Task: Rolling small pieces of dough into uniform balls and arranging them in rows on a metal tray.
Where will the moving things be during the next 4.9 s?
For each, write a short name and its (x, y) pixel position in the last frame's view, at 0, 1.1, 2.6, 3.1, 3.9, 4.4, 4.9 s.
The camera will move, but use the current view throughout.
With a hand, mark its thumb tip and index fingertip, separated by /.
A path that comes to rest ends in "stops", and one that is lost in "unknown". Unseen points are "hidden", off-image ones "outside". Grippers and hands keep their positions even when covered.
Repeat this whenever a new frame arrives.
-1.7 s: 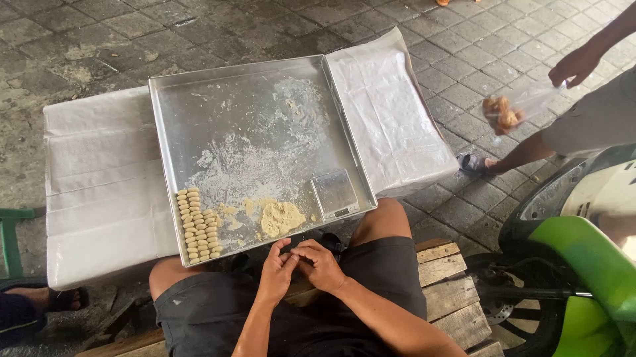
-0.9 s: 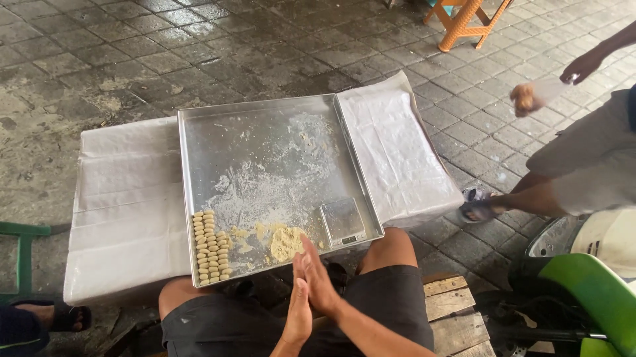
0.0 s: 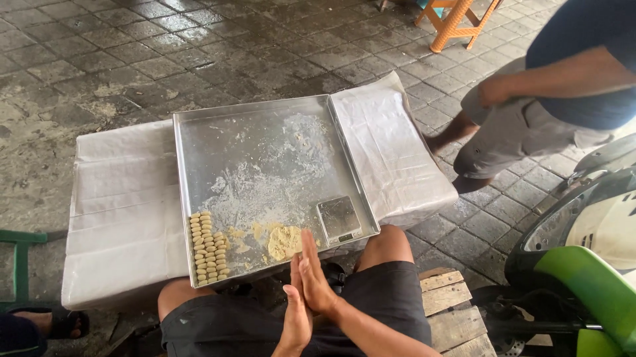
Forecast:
left hand: (287, 286)/(299, 256) (281, 271)/(302, 268) (321, 280)/(312, 267) (286, 277)/(309, 275) (290, 271)/(305, 261) (305, 279)/(311, 280) (311, 286)/(313, 294)
right hand: (304, 262)/(304, 231) (300, 295)/(295, 274) (312, 242)/(307, 222) (297, 268)/(300, 233) (303, 287)/(303, 283) (311, 288)/(306, 279) (312, 294)/(302, 281)

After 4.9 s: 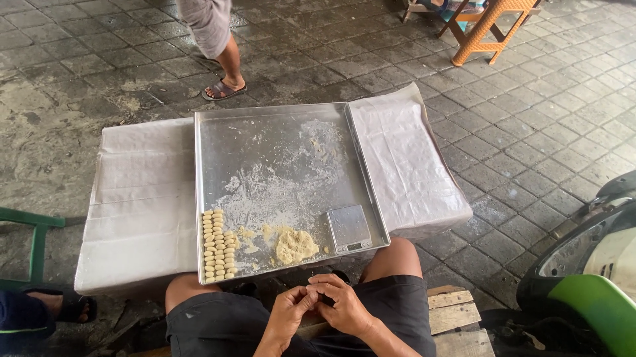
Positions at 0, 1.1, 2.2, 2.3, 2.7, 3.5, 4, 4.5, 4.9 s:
small oval dough piece: (314, 294) (311, 291) (311, 291) (311, 292) (315, 291) hidden hidden (228, 231) (228, 231)
left hand: (316, 292)/(318, 301) (312, 292)/(314, 290) (315, 292)/(309, 282) (314, 294)/(309, 283) (315, 293)/(312, 290) (227, 235)/(230, 229) (234, 238)/(237, 231) (296, 243)/(290, 239) (298, 237)/(296, 240)
right hand: (316, 300)/(307, 286) (314, 291)/(311, 289) (309, 299)/(309, 283) (309, 299)/(308, 289) (312, 297)/(312, 286) (315, 288)/(315, 280) stops

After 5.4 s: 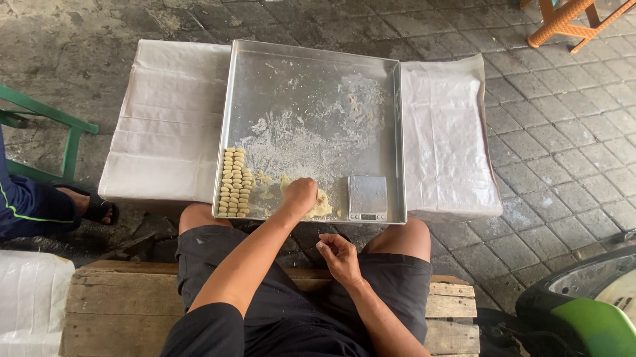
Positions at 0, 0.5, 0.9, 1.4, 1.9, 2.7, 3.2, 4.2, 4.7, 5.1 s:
small dough piece: hidden (305, 188) (297, 188) (308, 222) (317, 221) (366, 187) (364, 189) (318, 234) (311, 233) (316, 238)
left hand: (310, 192)/(307, 196) (305, 195)/(305, 193) (297, 192)/(299, 187) (314, 221)/(312, 222) (313, 225)/(318, 218) (296, 210)/(298, 205) (313, 229)/(315, 225) (318, 233)/(323, 240) (314, 236)/(322, 238) (317, 241)/(326, 238)
right hand: (319, 244)/(319, 238) (321, 239)/(321, 233) (309, 214)/(311, 199) (315, 228)/(312, 217) (320, 222)/(318, 221) (340, 226)/(337, 220) (365, 189)/(369, 184) (321, 238)/(317, 234) (314, 243)/(311, 226) (312, 243)/(314, 236)

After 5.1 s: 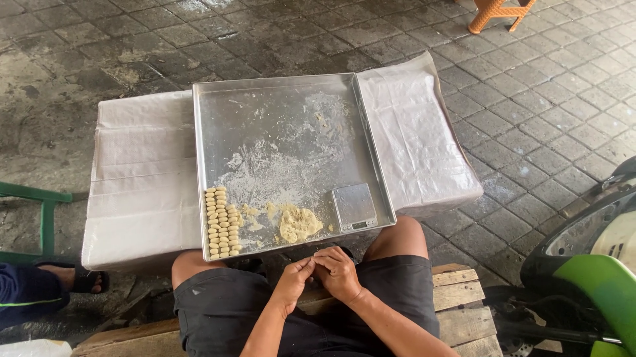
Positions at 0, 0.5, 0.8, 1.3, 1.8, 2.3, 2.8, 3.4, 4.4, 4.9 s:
left hand: (316, 262)/(324, 257) (314, 259)/(318, 255) (314, 260)/(324, 263) (311, 258)/(319, 261) (316, 259)/(319, 262) (314, 260)/(315, 267) (314, 261)/(319, 265) (317, 264)/(313, 275) (319, 263)/(324, 261) (318, 261)/(324, 270)

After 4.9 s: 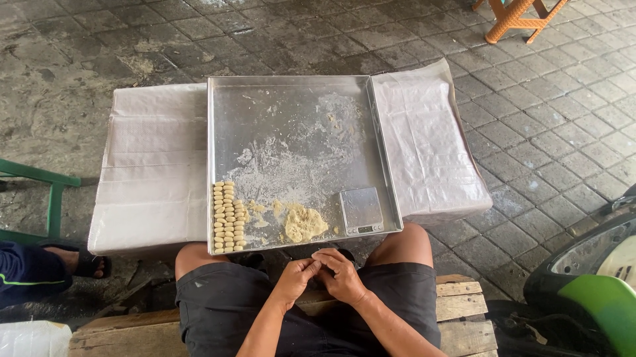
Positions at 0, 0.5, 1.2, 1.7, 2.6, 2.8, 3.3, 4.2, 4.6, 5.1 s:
left hand: (321, 262)/(327, 272) (323, 264)/(328, 270) (323, 265)/(326, 273) (325, 267)/(331, 269) (318, 260)/(321, 271) (308, 255)/(291, 234) (275, 230)/(264, 214) (319, 260)/(315, 246) stops

